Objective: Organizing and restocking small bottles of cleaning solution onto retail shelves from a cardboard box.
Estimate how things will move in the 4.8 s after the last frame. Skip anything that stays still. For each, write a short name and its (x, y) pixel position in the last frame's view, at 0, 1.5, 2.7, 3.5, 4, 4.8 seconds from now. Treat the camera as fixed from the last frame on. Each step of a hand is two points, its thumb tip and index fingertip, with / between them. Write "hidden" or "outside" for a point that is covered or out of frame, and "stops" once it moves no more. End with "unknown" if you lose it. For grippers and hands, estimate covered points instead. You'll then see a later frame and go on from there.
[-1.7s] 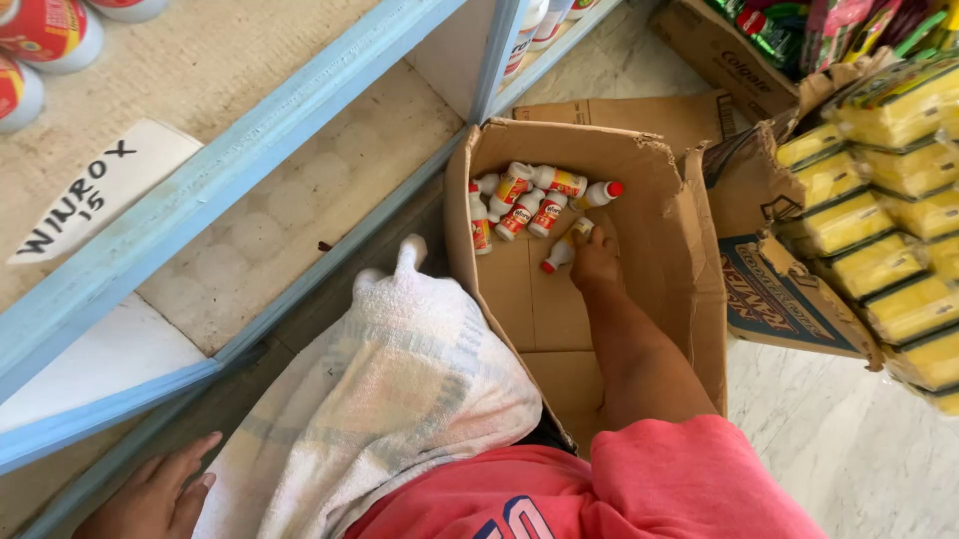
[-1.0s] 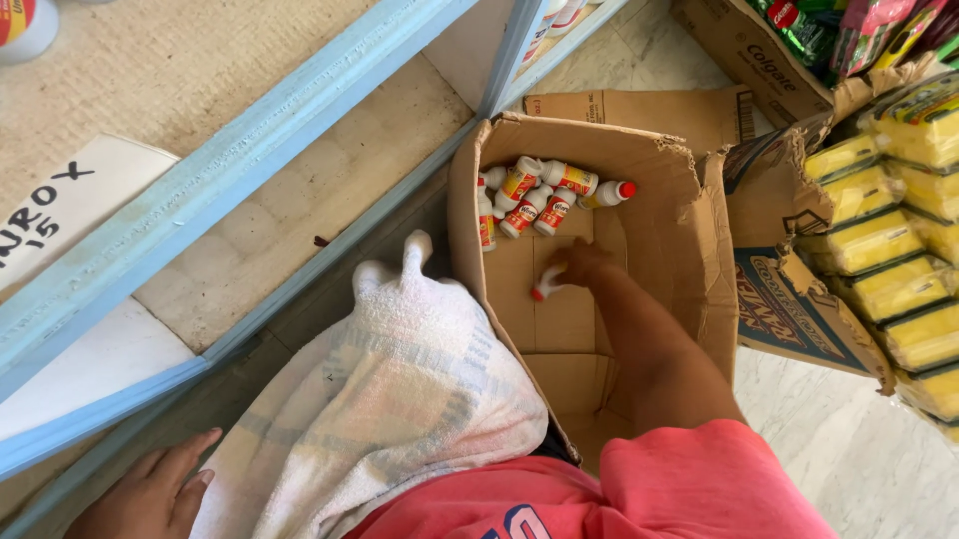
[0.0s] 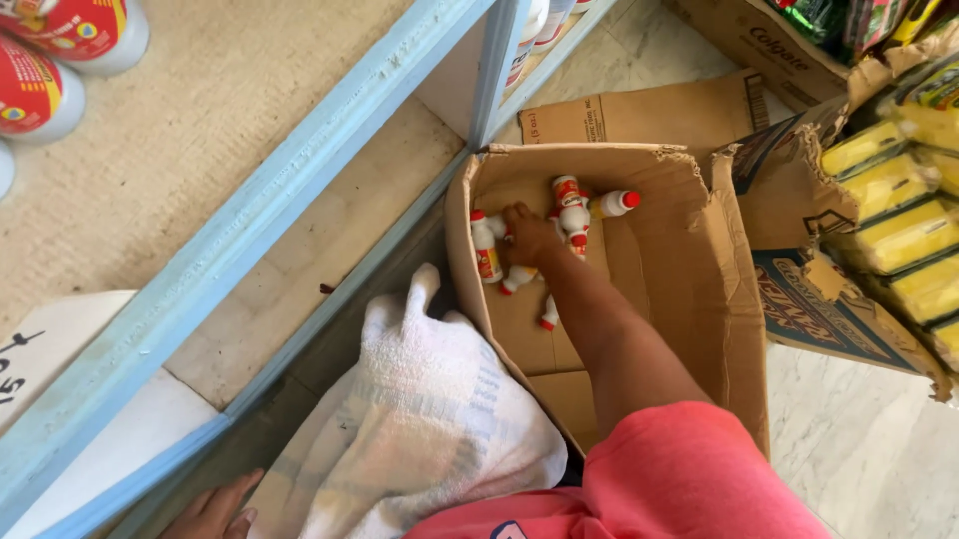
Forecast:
small white Winrox bottle with red cap: (614, 204) (614, 204) (561, 276) hidden hidden outside
small white Winrox bottle with red cap: (485, 249) (509, 326) (514, 308) hidden hidden hidden
left hand: (250, 510)/(258, 468) (274, 495)/(285, 458) (278, 495)/(288, 449) outside outside outside
right hand: (502, 249)/(505, 211) (519, 361)/(519, 310) (559, 289)/(572, 270) outside outside outside

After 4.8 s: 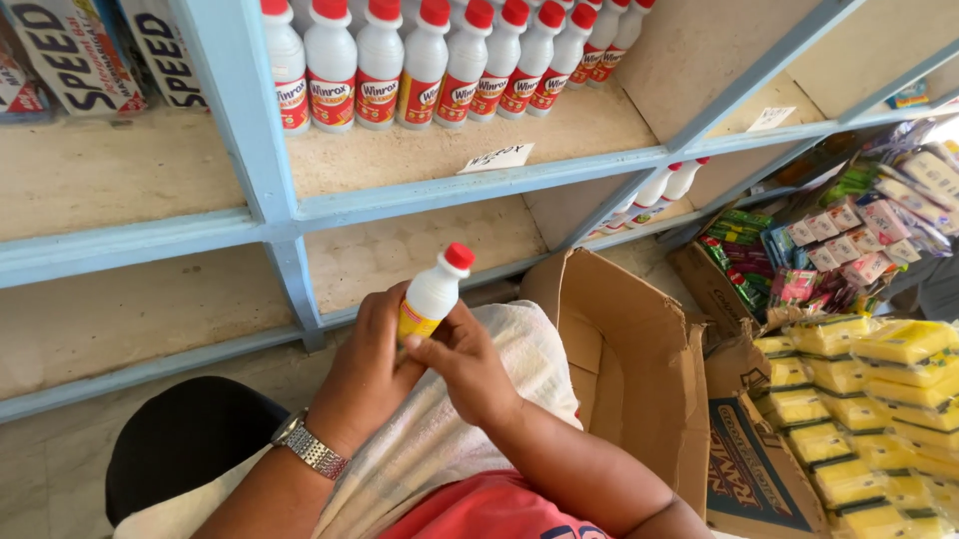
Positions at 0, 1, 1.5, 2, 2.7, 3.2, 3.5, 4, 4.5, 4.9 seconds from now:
small white Winrox bottle with red cap: (430, 296) (432, 382) (417, 377) (427, 378) (438, 394) (444, 408) (421, 394) (433, 411) (437, 347) (511, 288)
left hand: (427, 345)/(410, 286) (411, 349)/(421, 306) (404, 345)/(401, 311) (404, 351)/(423, 321) (414, 352)/(429, 328) (429, 378)/(430, 340) (429, 376)/(417, 341) (411, 368)/(419, 346) (407, 324)/(414, 298) (508, 275)/(516, 233)
right hand: (415, 344)/(411, 302) (437, 358)/(399, 395) (439, 332)/(401, 353) (453, 335)/(415, 351) (453, 333)/(413, 359) (452, 330)/(398, 371) (410, 393)/(394, 346) (437, 349)/(416, 360) (437, 399)/(438, 339) (495, 336)/(499, 286)

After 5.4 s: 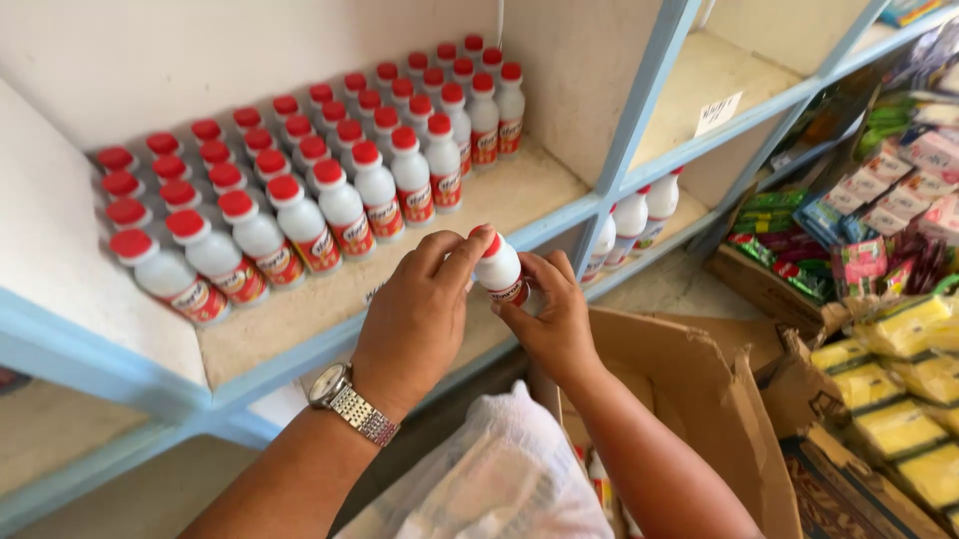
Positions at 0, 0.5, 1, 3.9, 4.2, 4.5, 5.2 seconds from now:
small white Winrox bottle with red cap: (499, 269) (494, 170) (483, 152) (463, 153) stops
small white Winrox bottle with red cap: hidden hidden hidden hidden (554, 354) (419, 395) (307, 417)
left hand: (470, 285)/(487, 227) (460, 177)/(493, 122) (465, 147)/(482, 109) (319, 472)/(333, 459) (347, 460)/(359, 444) (350, 464)/(355, 419) (329, 473)/(316, 420)
right hand: (496, 306)/(510, 258) (487, 209)/(500, 170) (473, 190)/(483, 152) unknown

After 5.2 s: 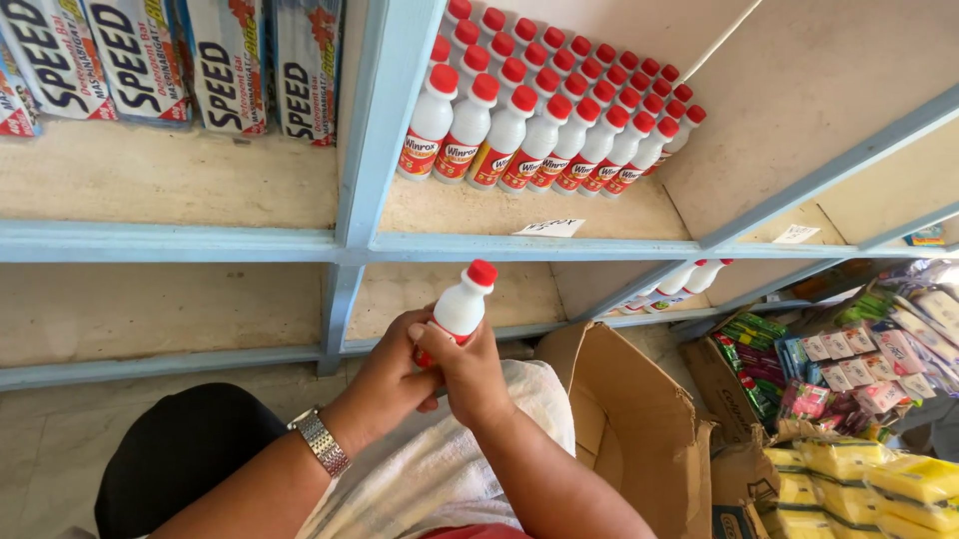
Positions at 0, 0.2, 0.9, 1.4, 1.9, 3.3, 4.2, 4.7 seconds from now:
small white Winrox bottle with red cap: (454, 313) (475, 319) (447, 359) (438, 385) (441, 393) (476, 357) (637, 289) (697, 220)
left hand: (454, 369)/(450, 319) (448, 367)/(447, 318) (439, 348)/(452, 309) (427, 340)/(425, 336) (432, 346)/(442, 338) (465, 353)/(482, 311) (641, 273)/(677, 245) (689, 218)/(737, 184)
right hand: (421, 327)/(431, 308) (453, 330)/(455, 311) (425, 387)/(449, 323) (461, 378)/(432, 353) (446, 369)/(417, 362) (460, 396)/(469, 351) (598, 321)/(631, 287) (658, 246)/(694, 218)

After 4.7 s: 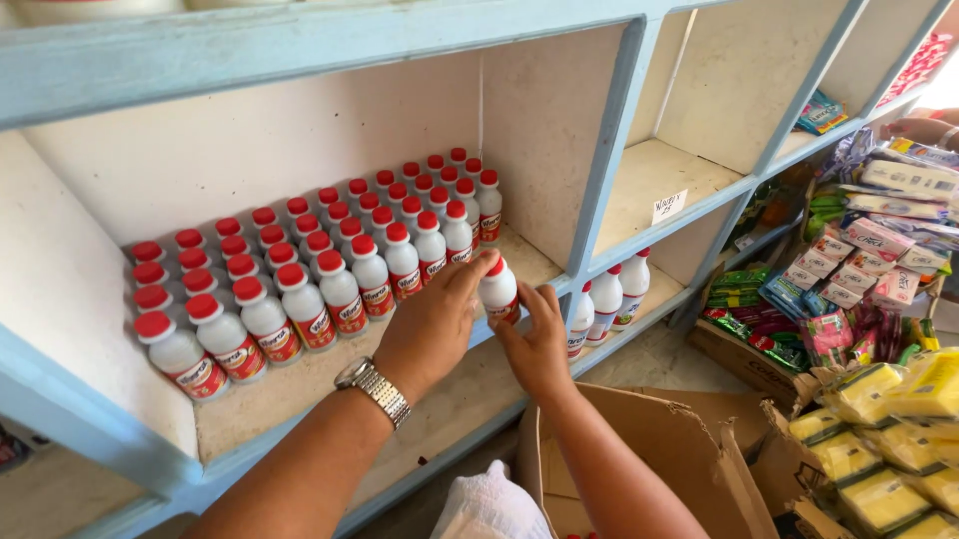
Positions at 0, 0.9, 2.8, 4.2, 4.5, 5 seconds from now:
small white Winrox bottle with red cap: (499, 290) (490, 224) hidden hidden hidden (487, 204)
small white Winrox bottle with red cap: hidden hidden outside (604, 486) (508, 420) (395, 417)
left hand: (475, 302)/(493, 254) (473, 229)/(493, 193) outside outside (342, 493)/(356, 473) (311, 454)/(305, 406)
right hand: (494, 323)/(510, 282) (485, 253)/(485, 230) outside (623, 482)/(629, 466) (551, 413)/(534, 395) (439, 406)/(425, 395)

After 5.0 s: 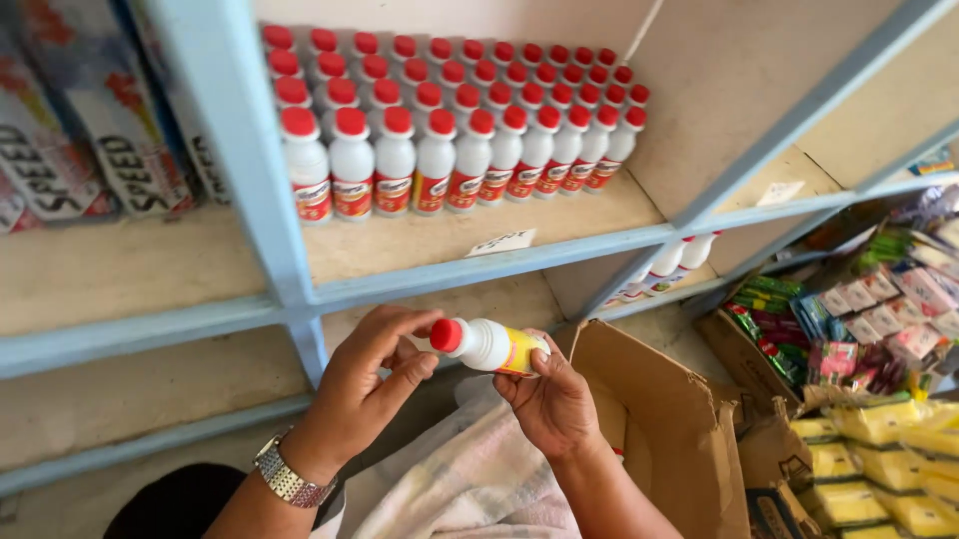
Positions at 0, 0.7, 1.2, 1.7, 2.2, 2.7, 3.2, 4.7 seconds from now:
small white Winrox bottle with red cap: (491, 347) (441, 407) (431, 438) (452, 426) (503, 386) (597, 332) (649, 255) (634, 176)
left hand: (435, 364)/(439, 316) (405, 388)/(400, 361) (412, 369)/(406, 371) (424, 378)/(437, 359) (476, 380)/(505, 344) (589, 320)/(623, 275) (627, 250)/(678, 208) (618, 176)/(655, 154)
right hand: (542, 350)/(523, 335) (495, 383)/(463, 409) (450, 473)/(425, 441) (478, 452)/(445, 428) (489, 425)/(496, 381) (573, 374)/(584, 320) (615, 286)/(640, 254) (617, 202)/(631, 179)

